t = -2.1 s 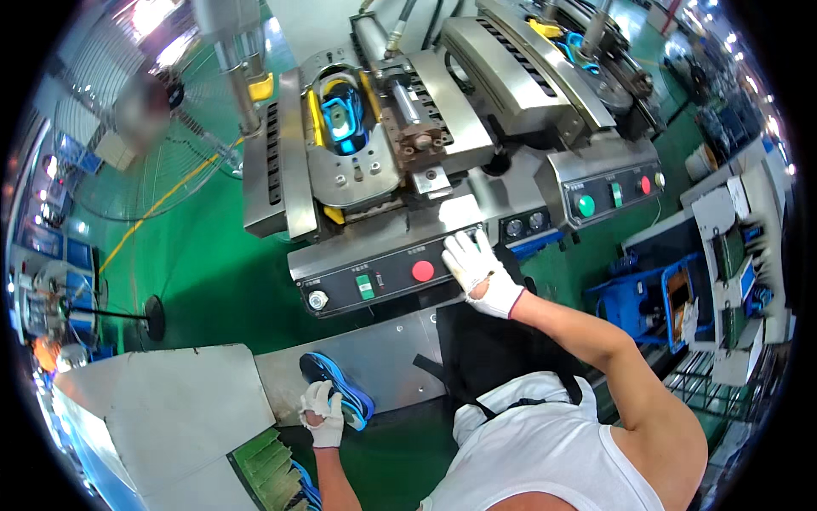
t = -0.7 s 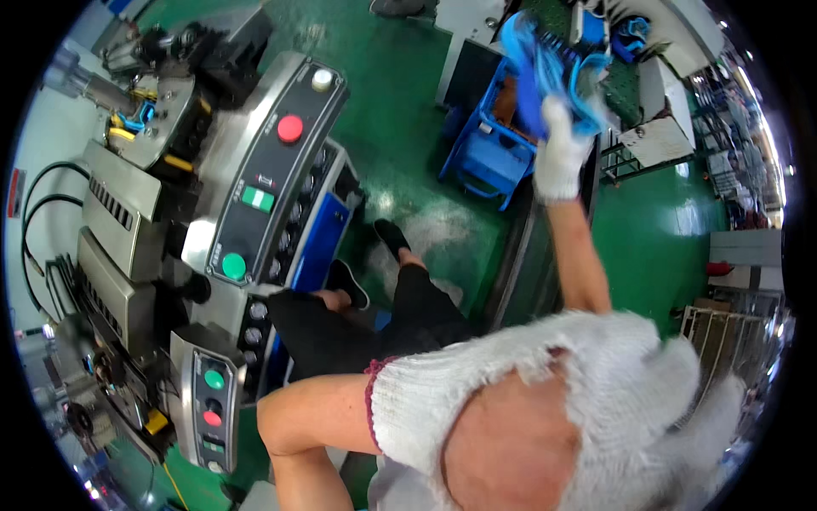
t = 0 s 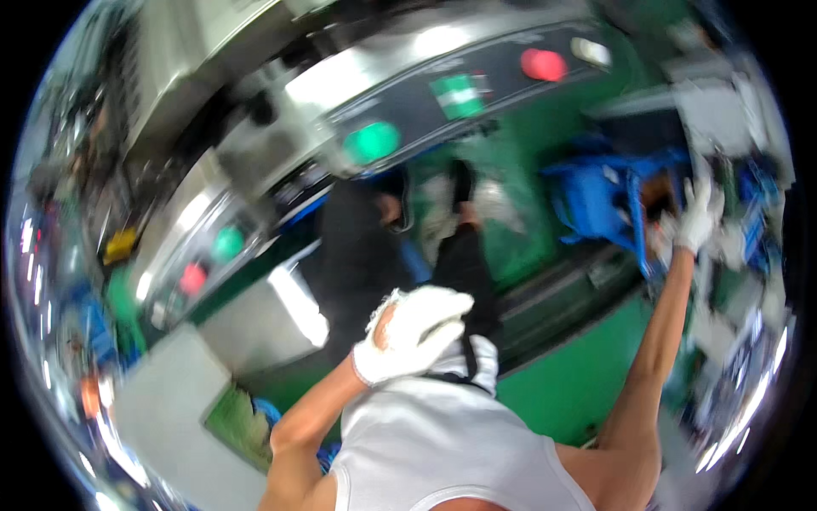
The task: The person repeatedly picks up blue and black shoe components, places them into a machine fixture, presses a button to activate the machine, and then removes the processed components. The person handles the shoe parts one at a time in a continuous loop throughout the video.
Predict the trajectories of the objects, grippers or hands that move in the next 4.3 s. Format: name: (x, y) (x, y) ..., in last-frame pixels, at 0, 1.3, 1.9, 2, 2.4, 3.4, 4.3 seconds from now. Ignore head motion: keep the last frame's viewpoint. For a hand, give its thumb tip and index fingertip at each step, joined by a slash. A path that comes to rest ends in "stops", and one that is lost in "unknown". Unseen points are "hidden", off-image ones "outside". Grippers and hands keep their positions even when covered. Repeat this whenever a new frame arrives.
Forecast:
blue and black sneaker: outside outside outside outside outside outside (277, 261)
blue and black sneaker: hidden (337, 429) (256, 366) (215, 408) (448, 334) (560, 169) outside
left hand: (455, 328)/(464, 306) (332, 445)/(336, 447) (272, 390)/(265, 387) (272, 377)/(259, 375) (396, 197)/(382, 65) unknown
right hand: (705, 179)/(712, 183) (233, 489)/(218, 456) (242, 464)/(221, 441) (265, 384)/(253, 366) (467, 322)/(472, 266) (575, 223)/(587, 191) outside

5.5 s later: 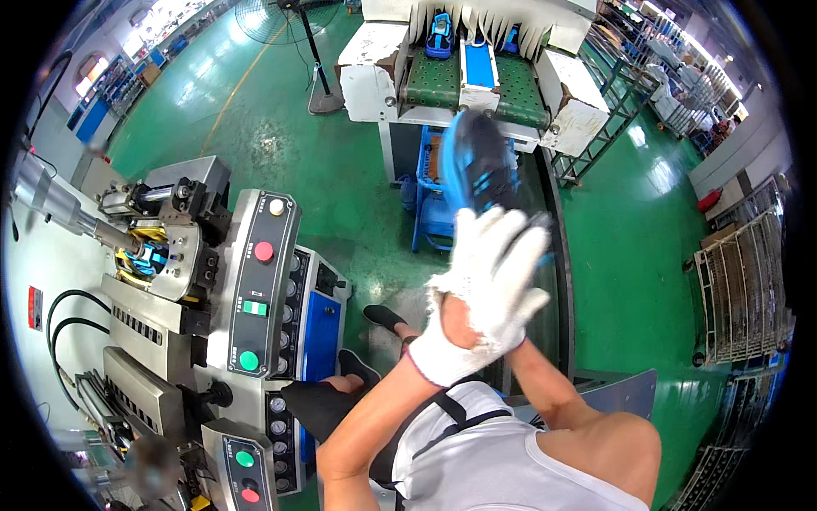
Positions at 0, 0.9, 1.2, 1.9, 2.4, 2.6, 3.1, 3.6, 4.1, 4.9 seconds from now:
blue and black sneaker: (135, 466) (135, 466) (135, 466) (135, 466) (135, 466) (156, 459) (153, 472) outside outside outside
blue and black sneaker: (483, 172) (511, 56) stops
blue and black sneaker: outside outside outside outside (298, 467) (319, 406) (319, 393) (167, 486) (163, 443) (149, 466)
left hand: (529, 292)/(541, 239) (362, 485)/(357, 483) outside outside (216, 488)/(188, 475) (160, 458)/(143, 464) (144, 472)/(132, 479) outside outside outside
right hand: (455, 289)/(491, 248) (471, 154)/(485, 139) (401, 293)/(387, 268) (329, 428)/(309, 418) (301, 445)/(289, 442) (336, 390)/(319, 382) (365, 379)/(337, 356) (167, 470)/(163, 464) (157, 446)/(155, 438) (294, 453)/(258, 450)

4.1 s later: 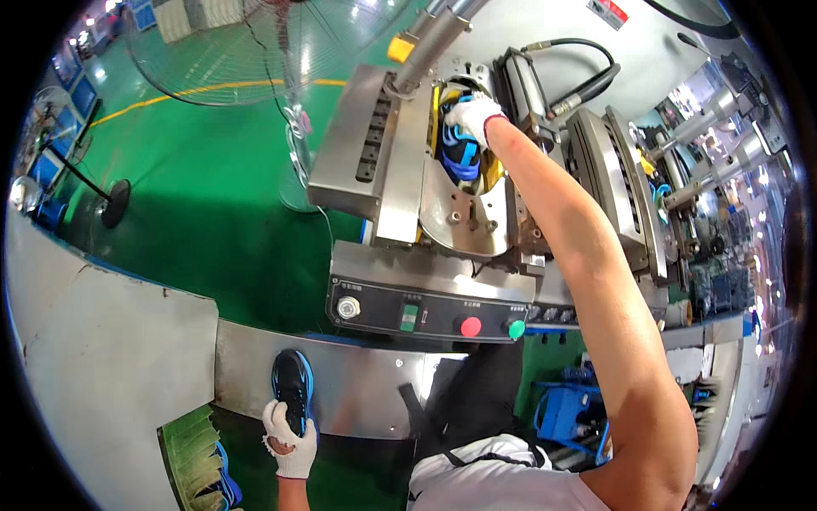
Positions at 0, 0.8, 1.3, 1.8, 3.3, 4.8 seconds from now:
blue and black sneaker: (294, 390) (333, 399) (562, 423) (682, 422) hidden (704, 396)
blue and black sneaker: (462, 141) (526, 150) stops
blue and black sneaker: hidden hidden hidden hidden outside (595, 405)
left hand: (307, 424)/(284, 407) (316, 401)/(308, 386) (536, 397)/(540, 394) (611, 454)/(634, 433) outside (634, 358)/(659, 335)
right hand: (445, 121)/(453, 123) (482, 345)/(497, 309) (504, 464)/(533, 407) (665, 427)/(666, 429) (554, 359)/(564, 338) (576, 425)/(571, 437)

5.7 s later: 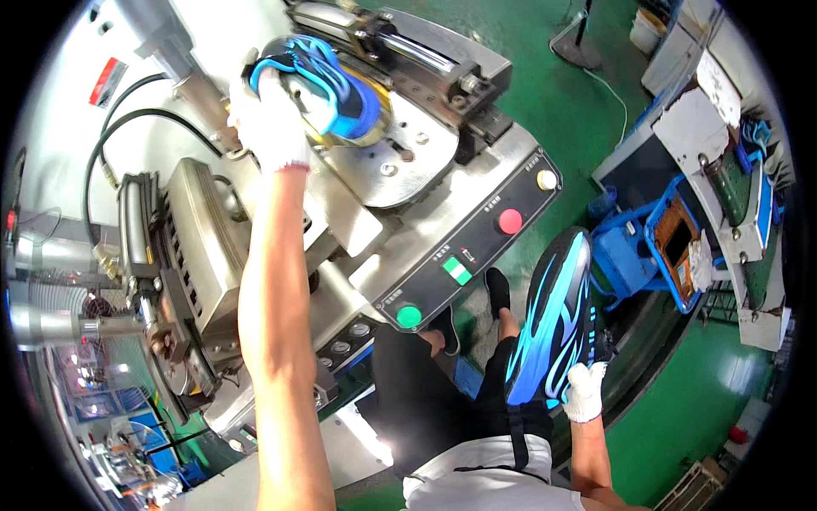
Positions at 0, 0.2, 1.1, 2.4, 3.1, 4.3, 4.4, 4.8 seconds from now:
blue and black sneaker: (319, 89) (289, 178) (358, 428) (773, 300) stops
blue and black sneaker: (558, 319) (552, 279) (340, 107) (332, 96) (332, 96) hidden hidden hidden
left hand: (269, 71)/(256, 56) (234, 198)/(208, 156) (397, 448)/(410, 429) (586, 437)/(618, 418) (411, 375)/(412, 363) (377, 376)/(382, 360) stops
right hand: (568, 363)/(584, 371) (571, 326)/(589, 289) (330, 114)/(357, 77) (763, 307)/(767, 308) (585, 499)/(575, 446) outside outside outside

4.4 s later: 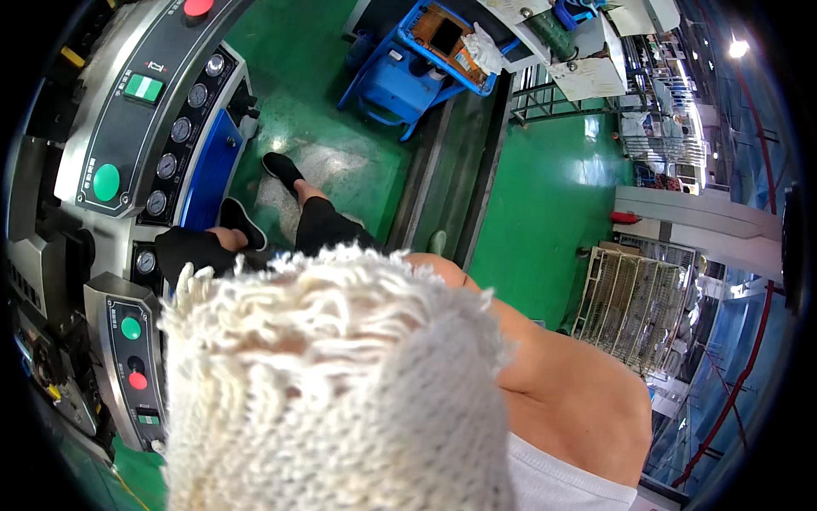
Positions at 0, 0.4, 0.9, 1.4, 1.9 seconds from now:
left hand: (190, 279)/(190, 262) (192, 277)/(192, 263) (195, 276)/(194, 262) (195, 272)/(195, 257) (221, 312)/(217, 297)
right hand: outside outside outside outside (239, 248)/(220, 238)

